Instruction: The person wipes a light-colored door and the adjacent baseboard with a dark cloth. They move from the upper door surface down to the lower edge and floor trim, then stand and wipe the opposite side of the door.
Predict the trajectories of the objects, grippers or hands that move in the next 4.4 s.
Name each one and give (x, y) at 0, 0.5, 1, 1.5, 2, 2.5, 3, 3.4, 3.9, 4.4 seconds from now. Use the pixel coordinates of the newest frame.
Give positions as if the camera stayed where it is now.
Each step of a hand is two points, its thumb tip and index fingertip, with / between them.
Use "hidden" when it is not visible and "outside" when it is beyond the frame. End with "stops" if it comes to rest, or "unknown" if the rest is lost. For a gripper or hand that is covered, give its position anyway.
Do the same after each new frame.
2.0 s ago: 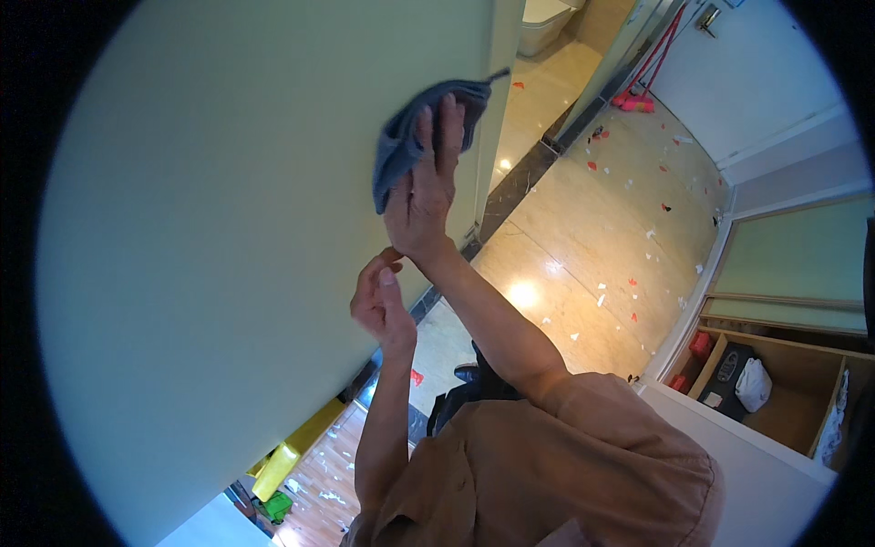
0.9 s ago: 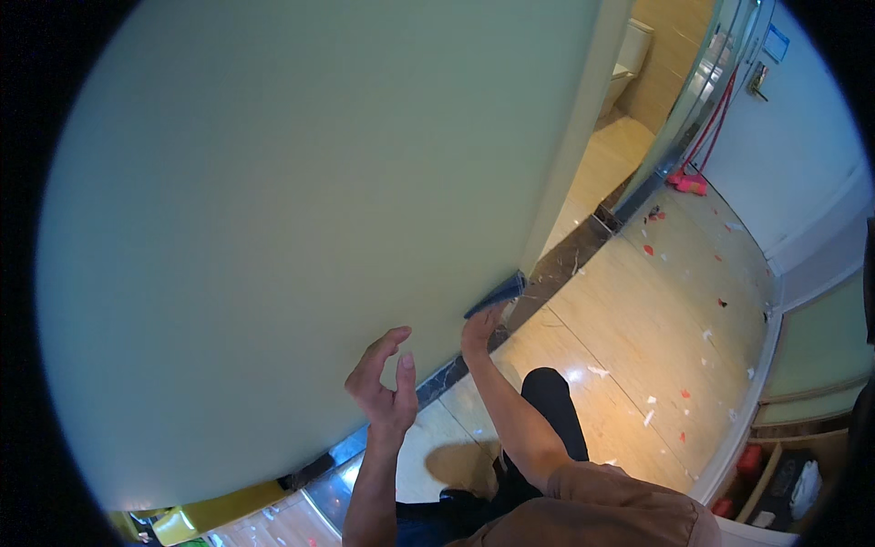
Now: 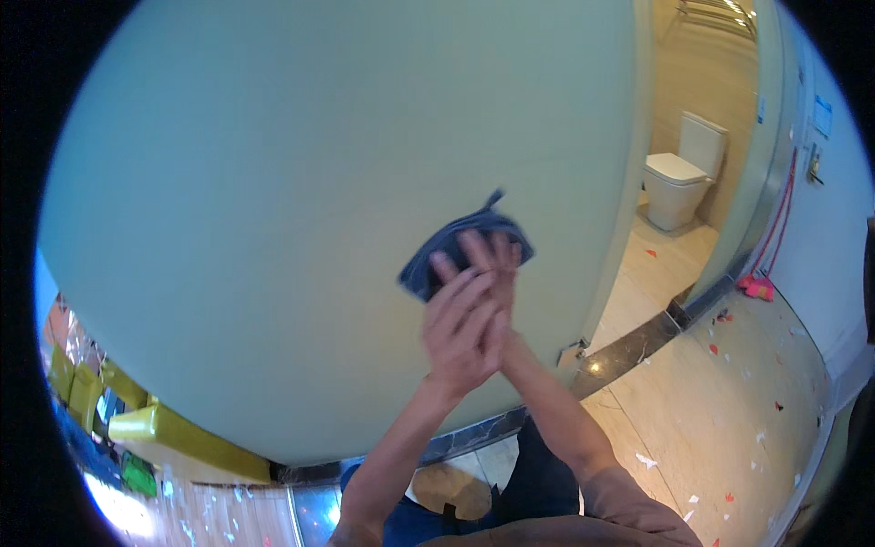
dark blue-gray cleaning cloth: (465, 249) (363, 218) (423, 284) (374, 358) (396, 333) (489, 304) (529, 303) (466, 296) (304, 278) (277, 264)
left hand: (501, 317)/(495, 301) (415, 288)/(389, 261) (457, 346)/(442, 329) (421, 388)/(400, 376) (377, 350)/(354, 333) (399, 346)/(390, 329) (434, 355)/(431, 339) (419, 361)/(414, 346) (349, 345)/(329, 317) (333, 289)/(319, 258)
right hand: (442, 286)/(438, 254) (330, 266)/(325, 220) (393, 325)/(392, 291) (367, 385)/(348, 367) (376, 366)/(364, 345) (466, 315)/(490, 288) (508, 309)/(537, 285) (442, 318)/(454, 287) (296, 311)/(280, 276) (320, 331)/(308, 308)

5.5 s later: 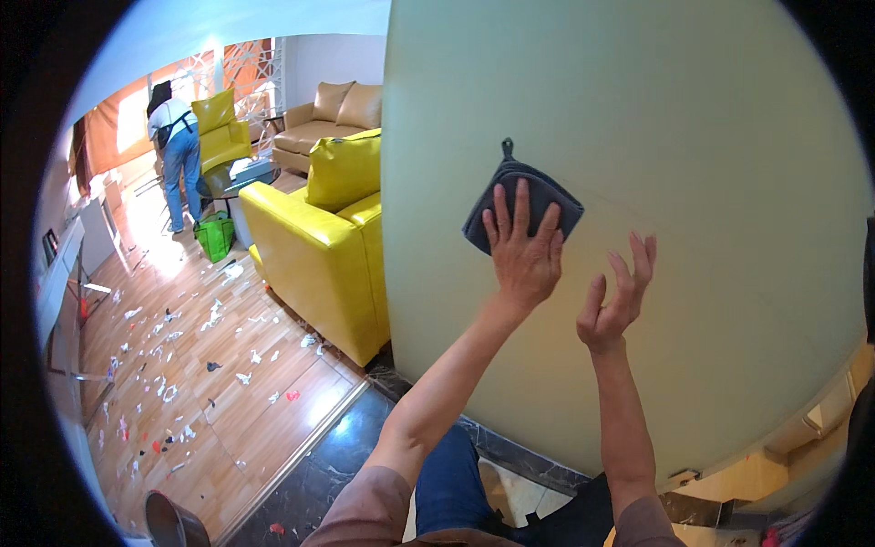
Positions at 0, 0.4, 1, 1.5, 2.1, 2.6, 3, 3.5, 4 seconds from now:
dark blue-gray cleaning cloth: (522, 209) (444, 150) (401, 279) (490, 246) (513, 231) (501, 328) (608, 245) (565, 362) (646, 387)
left hand: (557, 233)/(556, 206) (472, 160)/(463, 134) (415, 281)/(401, 262) (511, 263)/(505, 239) (545, 236)/(531, 211) (527, 336)/(524, 317) (633, 269)/(635, 243) (581, 377)/(587, 367) (653, 405)/(663, 398)
right hand: (604, 274)/(613, 251) (572, 256)/(573, 235) (574, 255)/(568, 238) (572, 272)/(565, 261) (572, 435)/(562, 430) (574, 458)/(564, 455) (557, 457)/(546, 454) (587, 464)/(576, 460) (615, 466)/(605, 461)

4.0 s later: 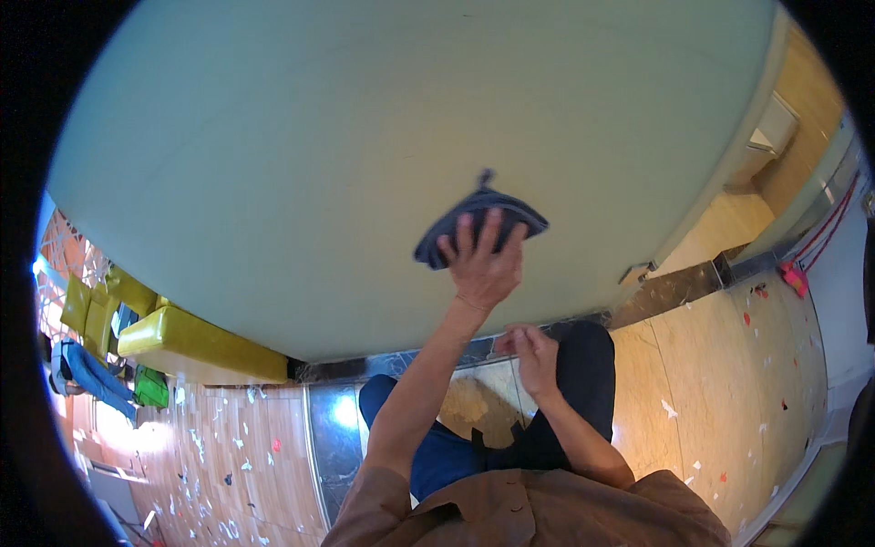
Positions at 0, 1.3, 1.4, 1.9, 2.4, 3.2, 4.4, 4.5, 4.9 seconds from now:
dark blue-gray cleaning cloth: (481, 227) (592, 267) (617, 242) (630, 257) (507, 291) (588, 291) (478, 328) (522, 320) (589, 252)
left hand: (508, 240)/(513, 225) (544, 289)/(548, 267) (538, 286)/(542, 267) (536, 309)/(539, 302) (489, 302)/(497, 295) (536, 331)/(529, 310) (445, 351)/(428, 334) (451, 352)/(436, 334) (467, 346)/(457, 326)
right hand: (518, 328)/(507, 327) (582, 264)/(610, 257) (599, 248)/(630, 240) (618, 257)/(640, 258) (493, 285)/(534, 284) (589, 291)/(594, 292) (508, 305)/(484, 292) (550, 291)/(525, 278) (569, 264)/(597, 244)

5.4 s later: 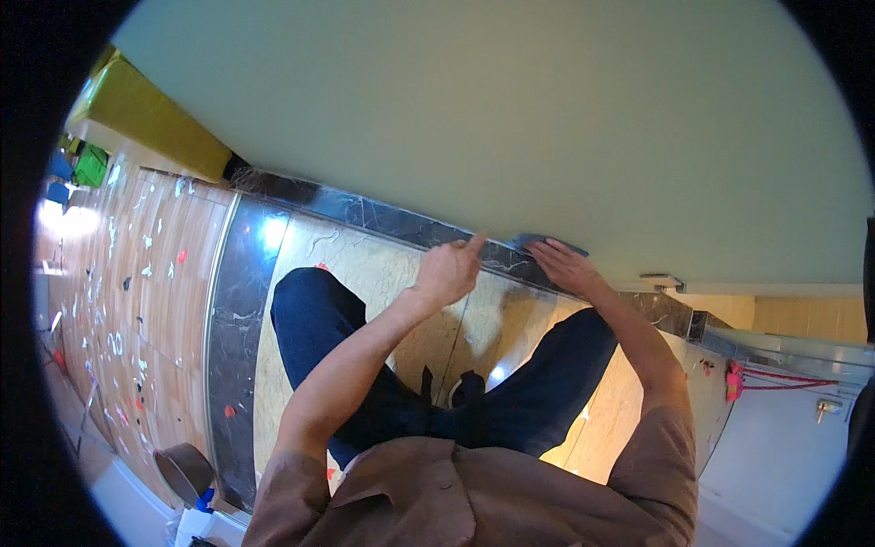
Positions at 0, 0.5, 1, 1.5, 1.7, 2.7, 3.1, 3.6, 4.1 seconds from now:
dark blue-gray cleaning cloth: (548, 246) (529, 150) (501, 236) (418, 197) (435, 146) (350, 77) (336, 154) (426, 196) (301, 144)
left hand: (473, 264)/(478, 237) (460, 260)/(461, 252) (455, 268)/(454, 264) (418, 250)/(415, 245) (418, 237)/(411, 235) (374, 216)/(372, 212) (351, 203)/(356, 201) (388, 219)/(386, 217) (302, 195)/(308, 183)
right hand: (542, 264)/(527, 247) (507, 188)/(489, 158) (504, 253)/(487, 234) (426, 220)/(403, 198) (441, 177)/(417, 152) (351, 118)/(324, 90) (350, 180)/(325, 160) (438, 230)/(416, 214) (311, 168)/(288, 152)

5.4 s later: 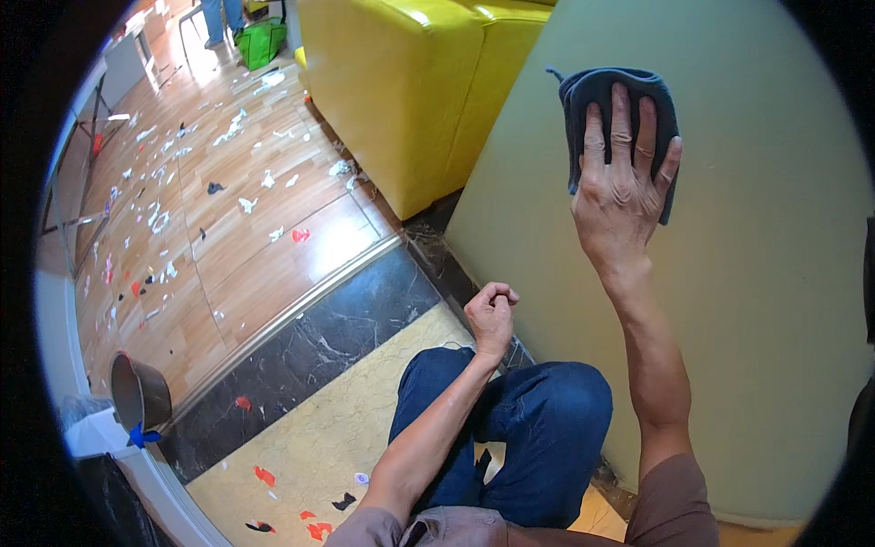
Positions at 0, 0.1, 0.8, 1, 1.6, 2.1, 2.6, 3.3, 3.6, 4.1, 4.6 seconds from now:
dark blue-gray cleaning cloth: (619, 134) (573, 137) (545, 114) (485, 190) (464, 238) (521, 336) (487, 320) (424, 241) (443, 270) (546, 394) (451, 278)
left hand: (499, 295)/(510, 294) (498, 300)/(509, 297) (515, 312)/(513, 296) (498, 305)/(498, 296) (468, 301)/(465, 293) (467, 296)/(462, 285) (434, 289)/(427, 279) (416, 301)/(408, 293) (422, 300)/(415, 290) (440, 304)/(434, 292) (435, 303)/(423, 293)
right hand: (590, 164)/(588, 118) (555, 172)/(551, 129) (532, 139)/(527, 98) (482, 216)/(475, 185) (463, 263)/(455, 243) (519, 357)/(513, 335) (480, 342)/(482, 318) (420, 254)/(414, 233) (441, 290)/(436, 267) (538, 416)/(535, 393) (446, 298)/(445, 274)

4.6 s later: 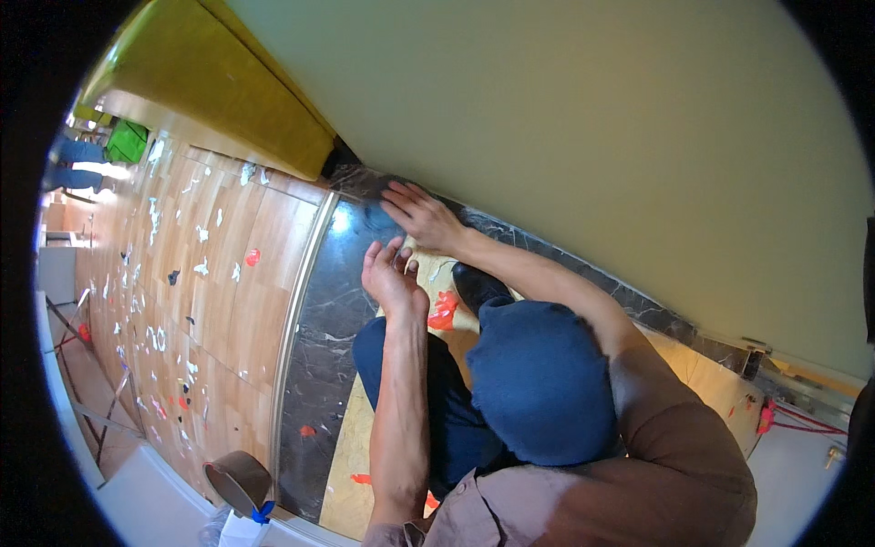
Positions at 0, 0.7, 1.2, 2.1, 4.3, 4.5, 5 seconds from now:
dark blue-gray cleaning cloth: (398, 204) (615, 284) (590, 285) (694, 369) (695, 379) (682, 350) hidden
left hand: (388, 247)/(375, 240) (486, 226)/(481, 211) (540, 278)/(544, 262) (563, 302)/(577, 288) (561, 306)/(566, 291) (564, 311)/(571, 292) (555, 297)/(558, 281)
right hand: (405, 227)/(388, 205) (599, 312)/(603, 289) (606, 304)/(599, 282) (687, 382)/(694, 374) (690, 382)/(682, 384) (678, 368)/(686, 360) (606, 332)/(608, 318)

